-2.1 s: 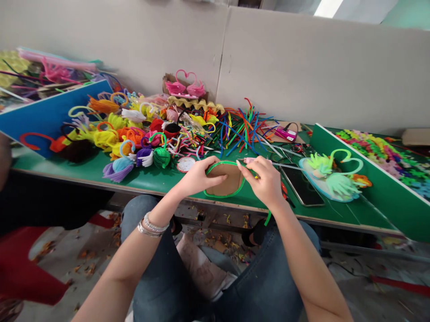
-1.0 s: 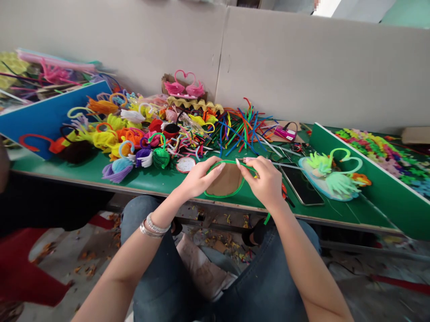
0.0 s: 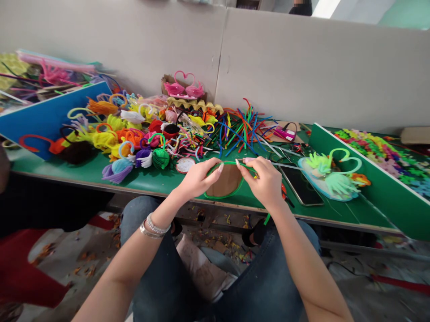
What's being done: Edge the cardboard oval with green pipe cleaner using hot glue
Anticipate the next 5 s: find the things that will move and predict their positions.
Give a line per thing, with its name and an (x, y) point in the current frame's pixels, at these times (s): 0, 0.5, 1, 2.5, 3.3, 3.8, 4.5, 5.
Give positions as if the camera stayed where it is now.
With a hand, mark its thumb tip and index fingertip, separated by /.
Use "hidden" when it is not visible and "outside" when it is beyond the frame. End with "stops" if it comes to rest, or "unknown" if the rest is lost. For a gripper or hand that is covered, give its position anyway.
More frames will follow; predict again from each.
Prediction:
left hand: (223, 168)/(223, 169) (223, 168)/(222, 170) (222, 168)/(222, 169) (219, 168)/(220, 168) (215, 158)/(218, 162) (215, 159)/(218, 162) (216, 162)/(220, 164) (216, 162)/(219, 164)
right hand: (239, 167)/(244, 170) (239, 167)/(243, 170) (239, 167)/(243, 170) (241, 170)/(247, 177) (249, 166)/(249, 174) (247, 169)/(250, 176) (246, 168)/(252, 179) (245, 166)/(253, 180)

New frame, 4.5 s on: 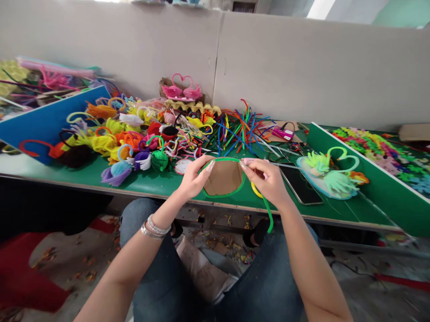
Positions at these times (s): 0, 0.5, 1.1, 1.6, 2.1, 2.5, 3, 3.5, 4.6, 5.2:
left hand: (213, 163)/(217, 164) (212, 163)/(216, 164) (206, 157)/(211, 160) (205, 157)/(210, 159) (205, 156)/(210, 160) (206, 158)/(210, 162) (206, 157)/(211, 162) (210, 159)/(218, 163) (215, 171)/(217, 167) (216, 172)/(217, 169)
right hand: (243, 168)/(249, 179) (242, 167)/(250, 180) (245, 165)/(246, 176) (243, 164)/(249, 181) (242, 165)/(252, 181) (242, 163)/(245, 175) (242, 163)/(247, 178) (246, 162)/(252, 176) (238, 175)/(239, 183) (238, 175)/(239, 182)

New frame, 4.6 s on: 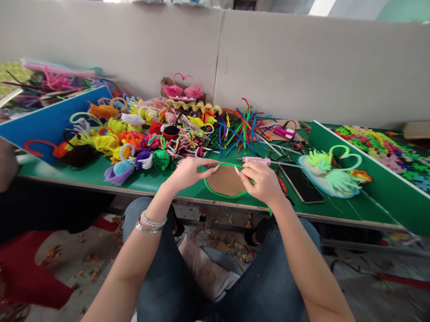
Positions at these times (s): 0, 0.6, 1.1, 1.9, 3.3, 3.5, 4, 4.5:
left hand: (217, 169)/(219, 166) (217, 170)/(218, 167) (217, 170)/(218, 167) (217, 171)/(218, 168) (152, 131)/(155, 123) (133, 131)/(145, 126) (201, 145)/(197, 145) (226, 179)/(223, 164)

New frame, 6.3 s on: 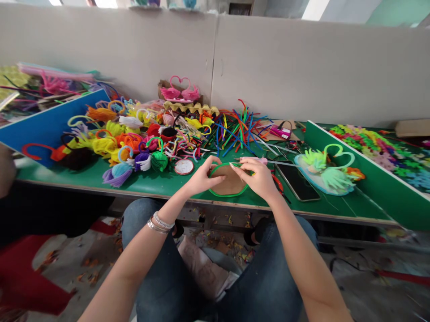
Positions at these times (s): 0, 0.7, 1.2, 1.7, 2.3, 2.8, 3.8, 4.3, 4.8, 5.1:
pink hot glue gun: (259, 161) (259, 161) (259, 161) (259, 161) (259, 161) (259, 161) (280, 144) (256, 155) (254, 155) (246, 158)
left hand: (227, 178)/(220, 167) (205, 150)/(221, 160) (221, 176)/(213, 159) (223, 171)/(212, 149) (230, 178)/(230, 160) (218, 173)/(214, 158) (226, 185)/(209, 166) (223, 181)/(218, 176) (241, 204)/(232, 183) (240, 201)/(231, 183)

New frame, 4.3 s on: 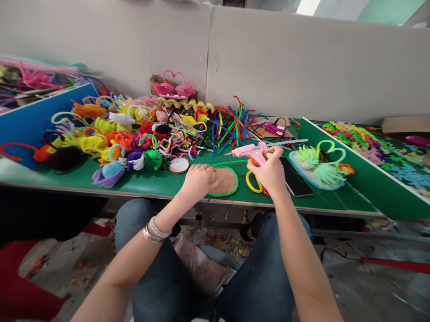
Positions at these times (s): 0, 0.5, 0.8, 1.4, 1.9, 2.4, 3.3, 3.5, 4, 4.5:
pink hot glue gun: (253, 152) (250, 152) (242, 155) (235, 158) (234, 159) (234, 158) (237, 157) (236, 157) (235, 158) (242, 157)
left hand: (220, 178)/(214, 174) (237, 201)/(228, 180) (237, 199)/(227, 180) stops
right hand: (249, 162)/(264, 151) (247, 162)/(255, 161) (238, 168)/(248, 158) (236, 168)/(241, 161) (238, 169)/(240, 162) (239, 167)/(241, 161) (243, 167)/(244, 161) (240, 167)/(243, 161) (241, 167)/(242, 160) (249, 167)/(248, 158)

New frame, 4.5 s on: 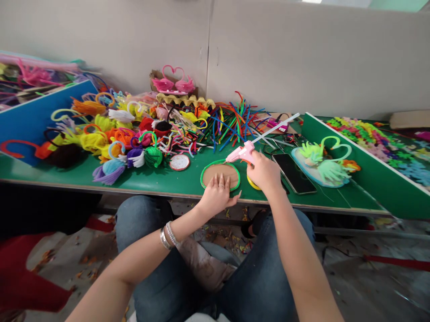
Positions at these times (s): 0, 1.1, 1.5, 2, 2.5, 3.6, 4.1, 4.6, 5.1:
pink hot glue gun: (243, 153) (242, 153) (246, 153) (251, 154) (250, 153) (255, 155) (254, 155) (253, 154) (251, 153)
left hand: (237, 195)/(228, 177) (236, 195)/(228, 177) (236, 195)/(228, 177) (236, 195)/(228, 177) (235, 194)/(228, 178) (231, 195)/(226, 180) (221, 201)/(225, 181) (217, 197)/(224, 181) (226, 192)/(225, 181)
right hand: (251, 164)/(249, 155) (249, 164)/(248, 155) (254, 164)/(252, 155) (258, 164)/(258, 156) (253, 165)/(257, 157) (265, 165)/(261, 154) (258, 166)/(262, 158) (256, 166)/(261, 158) (252, 165)/(257, 157)

